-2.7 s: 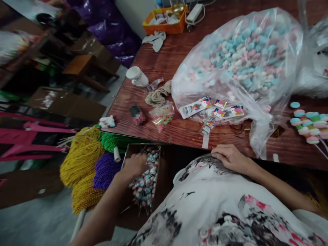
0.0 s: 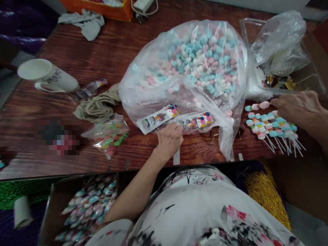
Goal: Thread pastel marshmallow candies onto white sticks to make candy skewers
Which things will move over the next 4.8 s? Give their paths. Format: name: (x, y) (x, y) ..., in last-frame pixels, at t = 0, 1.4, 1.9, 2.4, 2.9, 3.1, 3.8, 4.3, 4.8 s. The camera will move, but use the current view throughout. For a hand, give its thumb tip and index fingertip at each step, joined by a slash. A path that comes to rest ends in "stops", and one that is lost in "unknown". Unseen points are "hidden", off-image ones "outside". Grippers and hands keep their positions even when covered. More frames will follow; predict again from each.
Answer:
pastel marshmallow skewer: (258, 107) hidden (260, 107) (257, 109) (232, 129) (221, 138) (212, 151) (207, 155) (203, 156)
printed clear candy wrapper: (196, 122) (195, 122) (196, 122) (196, 123) (191, 134) (189, 140) (190, 151) (184, 154) (180, 152)
left hand: (180, 130)/(180, 133) (180, 132)/(180, 132) (180, 130)/(181, 132) (180, 131)/(183, 130) (185, 136)/(184, 137) (187, 140)/(186, 140) (189, 151)/(192, 148) (200, 158)/(197, 152) (203, 158)/(202, 150)

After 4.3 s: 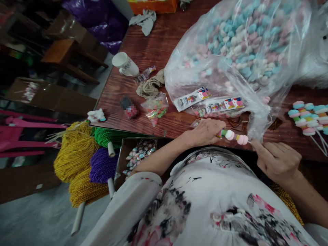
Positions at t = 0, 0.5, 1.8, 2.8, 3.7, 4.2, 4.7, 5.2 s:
pastel marshmallow skewer: (232, 135) (227, 137) (223, 134) (223, 134) (220, 136) stops
printed clear candy wrapper: (209, 128) (205, 127) (210, 133) (211, 129) (210, 132) (211, 133) (208, 137) (213, 137)
left hand: (223, 137)/(221, 132) (226, 139)/(227, 132) (205, 130)/(209, 130) (208, 128)/(210, 124) (209, 134)/(212, 132) (209, 135)/(211, 132) (215, 140)/(217, 136) (223, 147)/(221, 137)
right hand: (261, 150)/(250, 141) (243, 143)/(240, 145) (250, 139)/(243, 136) (245, 148)/(240, 148) (245, 151)/(238, 146) (244, 153)/(236, 147) (240, 142)/(237, 143) (233, 140)/(230, 143)

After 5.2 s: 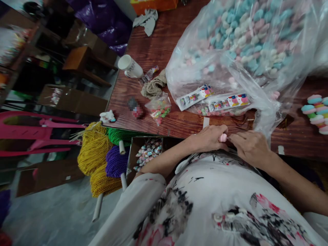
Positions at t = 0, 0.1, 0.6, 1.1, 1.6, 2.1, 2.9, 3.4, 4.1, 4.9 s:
pastel marshmallow skewer: (222, 137) (221, 135) (222, 136) (221, 133) (219, 136) (218, 129) (221, 134) (217, 144) (225, 136) (216, 131)
printed clear candy wrapper: (216, 135) (217, 135) (210, 135) (208, 133) (216, 136) (217, 129) (217, 137) (217, 144) (225, 136) (216, 131)
left hand: (226, 146)/(224, 136) (222, 143)/(220, 133) (219, 136)/(220, 133) (217, 134)/(217, 129) (218, 136)/(217, 135) (223, 134)/(221, 131) unknown
right hand: (237, 140)/(233, 142) (239, 138)/(235, 140) (233, 137)/(233, 141) (231, 134)/(232, 137) (234, 138)/(234, 141) (243, 125)/(234, 126) (244, 121)/(245, 126) (234, 132)/(238, 139) (234, 125)/(238, 133) (221, 126)/(219, 127)

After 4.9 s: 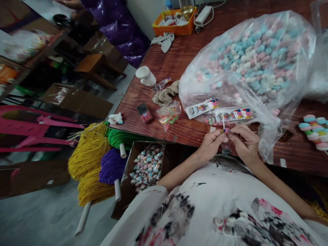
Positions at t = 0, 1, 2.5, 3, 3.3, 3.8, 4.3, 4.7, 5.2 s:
pastel marshmallow skewer: (225, 139) (223, 148) hidden (220, 117) (218, 116) (209, 125) (214, 134) (224, 135) (230, 137)
printed clear candy wrapper: (225, 139) (222, 149) hidden (220, 119) (217, 117) (209, 127) (214, 136) (224, 136) (230, 138)
gold twist tie: hidden hidden hidden hidden hidden (243, 132) (247, 134) (237, 123) (241, 130)
left hand: (227, 135)/(227, 143) (237, 141)/(229, 146) (234, 144)/(231, 148) (227, 106)/(227, 113) (220, 104)/(219, 110) (217, 110)/(216, 116) (224, 123)/(224, 125) (232, 123)/(233, 122) (240, 124)/(238, 125)
right hand: (230, 135)/(228, 135) (238, 140)/(236, 136) (240, 141)/(241, 146) (248, 139)/(248, 138) (249, 138)/(249, 139) (253, 136)/(249, 133) (254, 134)/(251, 134) (244, 130)/(240, 129) (244, 132)/(242, 133)

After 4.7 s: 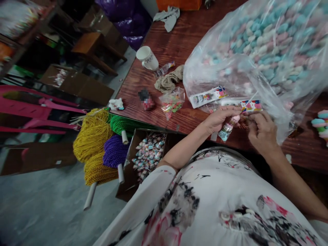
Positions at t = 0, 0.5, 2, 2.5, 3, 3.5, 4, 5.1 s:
pastel marshmallow skewer: (230, 126) (236, 129) (249, 130) (245, 130) (242, 128) (246, 129) hidden (240, 136)
printed clear candy wrapper: (229, 127) (235, 130) (249, 130) (245, 130) (241, 129) (246, 129) hidden (239, 137)
gold twist tie: (245, 114) (248, 122) (253, 124) (250, 122) (242, 119) (249, 120) (259, 122) (250, 122)
left hand: (240, 114)/(241, 113) (248, 116)/(246, 117) (256, 127)/(255, 129) (251, 126)/(249, 132) (248, 126)/(244, 131) (253, 123)/(246, 130) (257, 127)/(253, 133) (255, 127)/(251, 131)
right hand: (251, 122)/(247, 121) (251, 125)/(249, 125) (253, 124)/(251, 115) (252, 127)/(251, 119) (249, 128)/(246, 126) (253, 131)/(252, 128) (253, 134)/(256, 136) (255, 131)/(252, 129)

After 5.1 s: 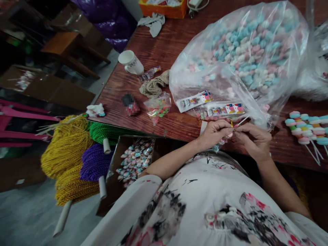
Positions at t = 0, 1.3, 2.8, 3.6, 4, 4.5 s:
pastel marshmallow skewer: (224, 139) (220, 155) (221, 154) (206, 151) (210, 153) (212, 154)
printed clear candy wrapper: (223, 140) (218, 156) hidden (205, 151) (209, 154) (211, 155)
gold twist tie: (232, 125) (236, 153) hidden (223, 143) (224, 147) (224, 146)
left hand: (236, 130)/(234, 133) (234, 154)/(233, 152) (217, 156)/(214, 160) (221, 143)/(219, 144) (226, 149)/(224, 147) (226, 148)/(224, 147)
right hand: (237, 133)/(234, 132) (240, 150)/(236, 149) (224, 151)/(226, 154) (229, 147)/(229, 144) stops

